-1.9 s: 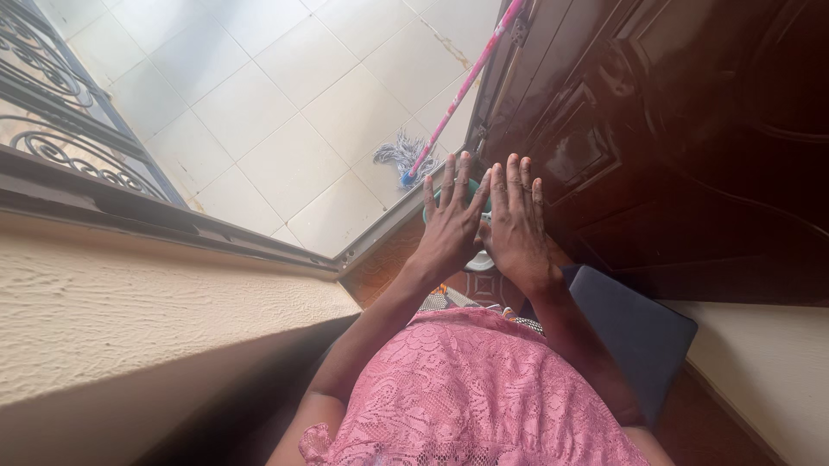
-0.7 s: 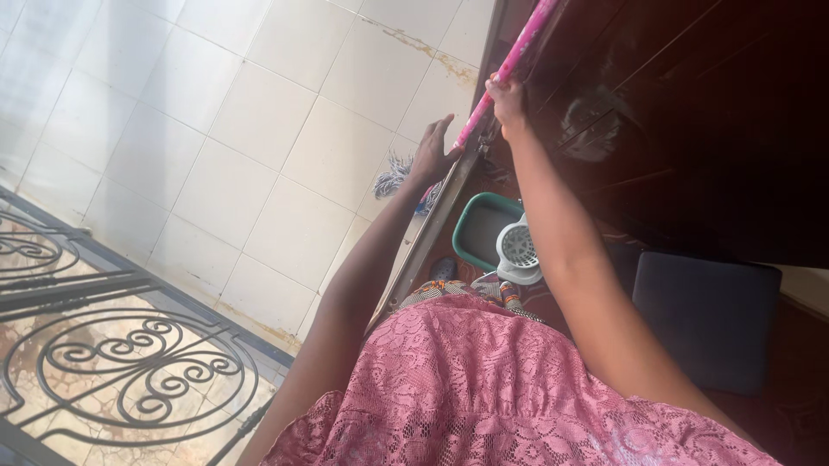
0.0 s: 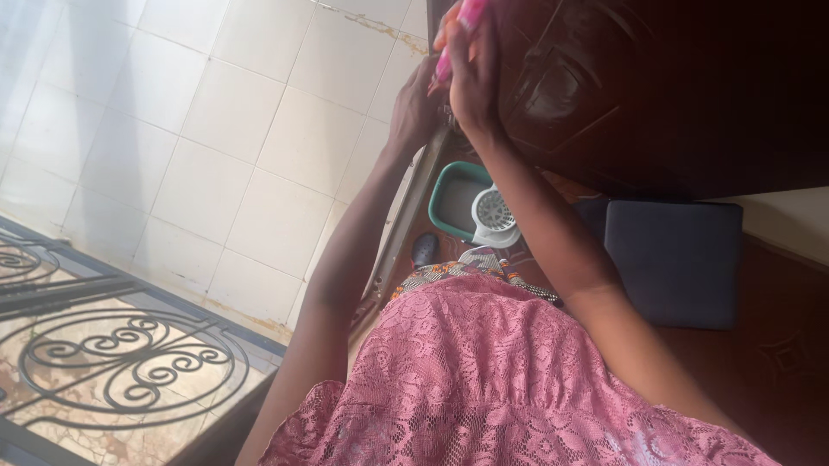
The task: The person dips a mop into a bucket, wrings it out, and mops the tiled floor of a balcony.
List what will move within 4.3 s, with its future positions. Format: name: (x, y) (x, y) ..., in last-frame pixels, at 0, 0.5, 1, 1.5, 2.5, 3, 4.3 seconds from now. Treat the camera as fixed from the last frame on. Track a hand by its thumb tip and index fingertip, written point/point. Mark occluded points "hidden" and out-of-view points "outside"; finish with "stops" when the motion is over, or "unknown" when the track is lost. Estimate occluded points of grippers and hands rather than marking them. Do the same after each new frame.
string mop with pink floral handle: (443, 71) (537, 160) (487, 198) (497, 161) (483, 185) (520, 148) (592, 175)
left hand: (444, 81)/(440, 60) (558, 155)/(550, 118) (488, 209)/(485, 183) (538, 160)/(514, 136) (515, 179)/(495, 189) (577, 135)/(560, 97) (635, 159)/(653, 115)

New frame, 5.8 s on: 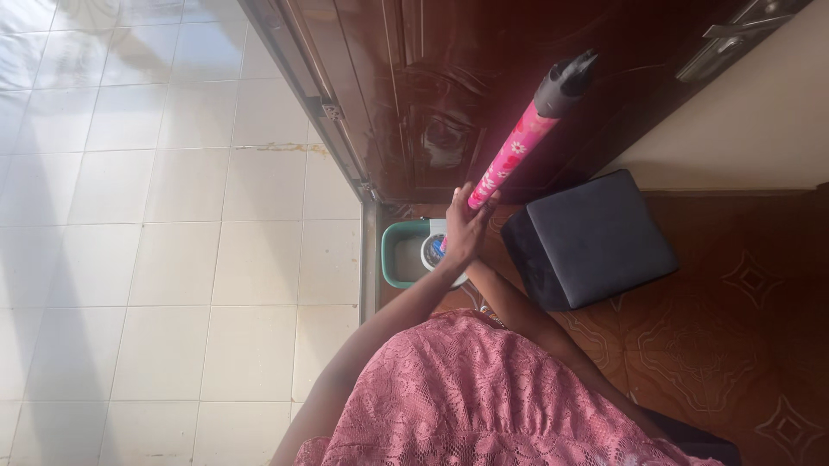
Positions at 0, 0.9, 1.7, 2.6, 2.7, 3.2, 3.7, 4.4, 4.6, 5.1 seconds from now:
string mop with pink floral handle: (474, 207) (444, 199) (447, 196) (458, 188) (462, 187) (462, 179) (400, 171) (246, 130) (186, 149) (75, 134)
left hand: (500, 205)/(491, 205) (469, 184)/(455, 197) (459, 170)/(459, 195) (484, 174)/(468, 190) (487, 175)/(472, 191) (486, 171)/(471, 188) (401, 171)/(392, 159) (205, 133)/(198, 110) (163, 131)/(150, 118) (35, 103)/(49, 119)
right hand: (445, 214)/(451, 206) (433, 200)/(441, 186) (428, 208)/(431, 209) (438, 201)/(451, 184) (441, 200)/(452, 183) (442, 200)/(446, 178) (393, 170)/(401, 176) (216, 118)/(229, 134) (186, 151)/(203, 154) (107, 149)/(117, 150)

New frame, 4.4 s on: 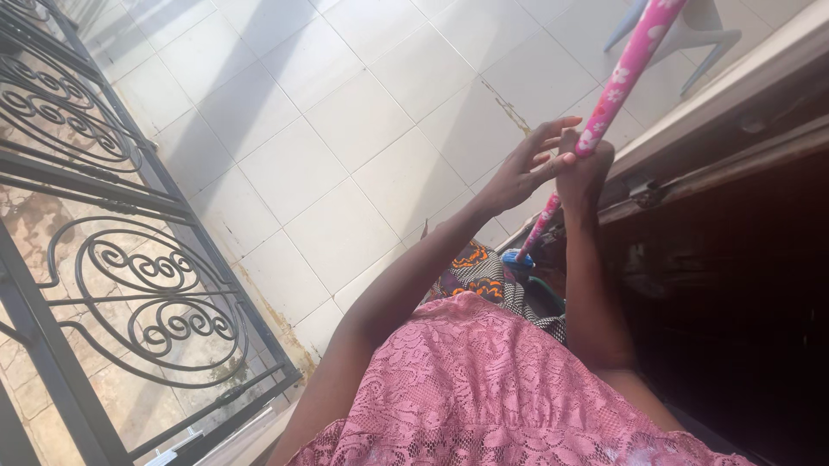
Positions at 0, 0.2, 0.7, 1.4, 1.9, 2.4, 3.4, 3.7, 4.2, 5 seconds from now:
string mop with pink floral handle: (576, 162) (508, 117) (436, 8) outside outside outside outside outside outside outside
left hand: (566, 155)/(574, 120) (525, 105)/(523, 78) outside outside outside outside outside outside outside outside
right hand: (568, 129)/(558, 148) (498, 109)/(503, 121) (436, 34)/(439, 40) outside outside outside outside outside outside outside

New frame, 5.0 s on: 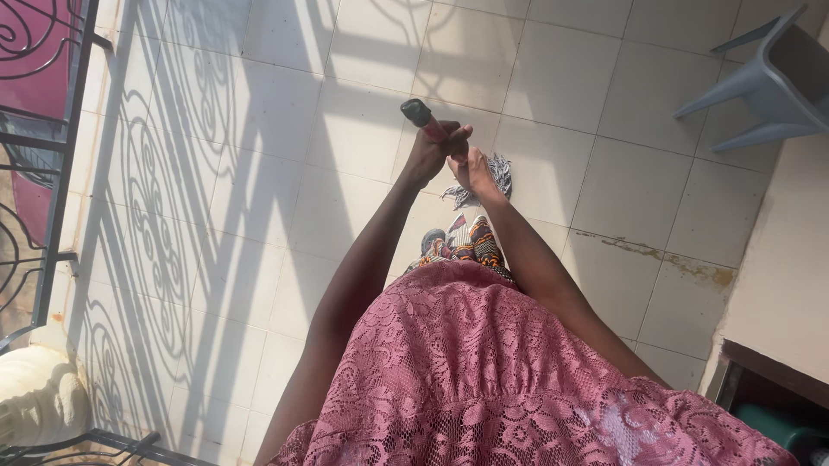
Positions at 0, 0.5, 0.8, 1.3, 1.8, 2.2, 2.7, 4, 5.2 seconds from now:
string mop with pink floral handle: (457, 153) (465, 137) (408, 143) (435, 143) (313, 134) (337, 161) (303, 132) (222, 116) (181, 105)
left hand: (469, 129)/(461, 151) (484, 150)/(468, 163) (409, 123)/(401, 150) (417, 130)/(415, 150) (298, 120)/(296, 142) (302, 128)/(302, 153) (284, 103)/(278, 128) (174, 94)/(186, 117) (119, 79)/(136, 103)
right hand: (448, 160)/(453, 161) (447, 139)/(453, 141) (396, 153)/(401, 152) (421, 143)/(424, 146) (309, 139)/(317, 137) (339, 163)/(349, 171) (291, 130)/(295, 128) (230, 123)/(239, 123) (203, 117)/(210, 117)

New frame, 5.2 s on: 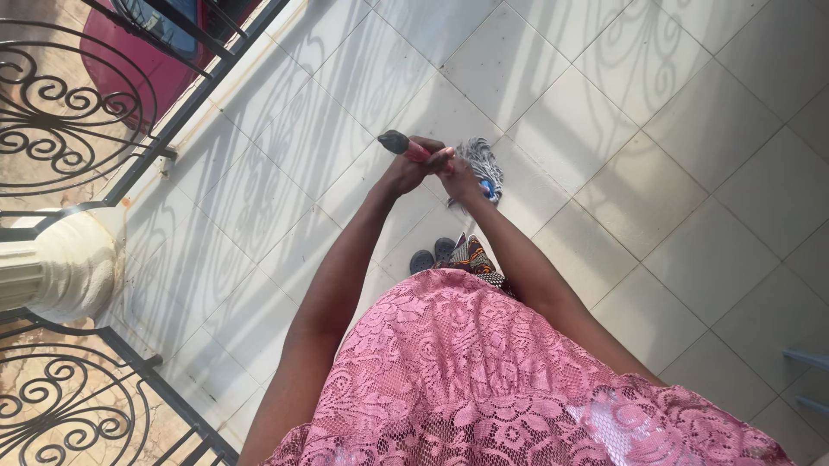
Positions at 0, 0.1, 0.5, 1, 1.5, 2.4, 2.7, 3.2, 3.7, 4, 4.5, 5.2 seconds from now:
string mop with pink floral handle: (451, 168) (464, 182) (503, 160) (385, 84) (421, 97) (399, 69) (397, 50) outside outside outside outside outside
left hand: (454, 153)/(443, 171) (462, 159)/(449, 180) (497, 159)/(486, 169) (386, 59)/(384, 77) (408, 57)/(405, 81) (401, 22)/(388, 46) (393, 51)/(382, 64) outside outside outside outside outside
right hand: (439, 166)/(442, 166) (452, 179)/(457, 181) (486, 147)/(494, 158) (380, 90)/(380, 94) (419, 97)/(424, 104) (405, 83)/(409, 79) (385, 59)/(396, 68) (312, 13)/(316, 9) outside outside outside outside

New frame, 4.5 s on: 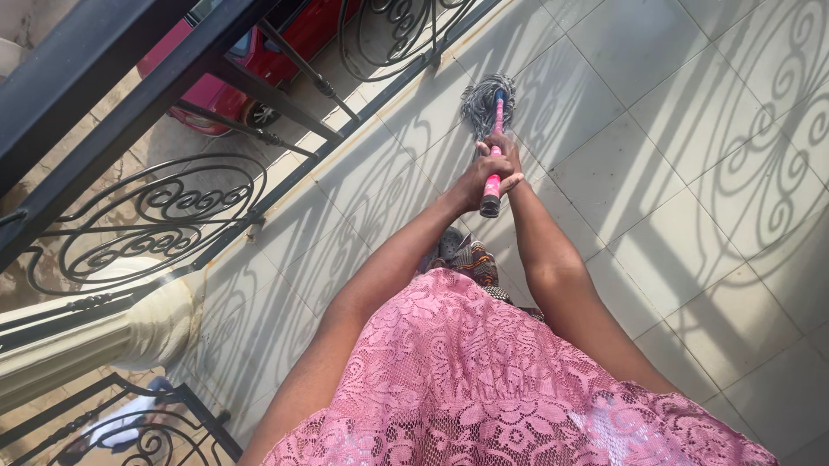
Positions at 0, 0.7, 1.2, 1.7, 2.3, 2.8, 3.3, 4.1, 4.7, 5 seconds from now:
string mop with pink floral handle: (496, 142) (426, 131) (460, 113) (440, 141) (464, 221) (548, 341) outside outside outside outside
left hand: (521, 175)/(503, 179) (469, 128)/(462, 122) (491, 139)/(476, 151) (469, 113)/(455, 130) (464, 218)/(458, 234) (551, 360)/(550, 360) outside outside outside outside
right hand: (471, 139)/(486, 146) (413, 135)/(423, 133) (444, 117)/(452, 118) (425, 140)/(432, 130) (458, 208)/(459, 203) (537, 312)/(536, 320) (635, 445)/(642, 443) outside outside outside

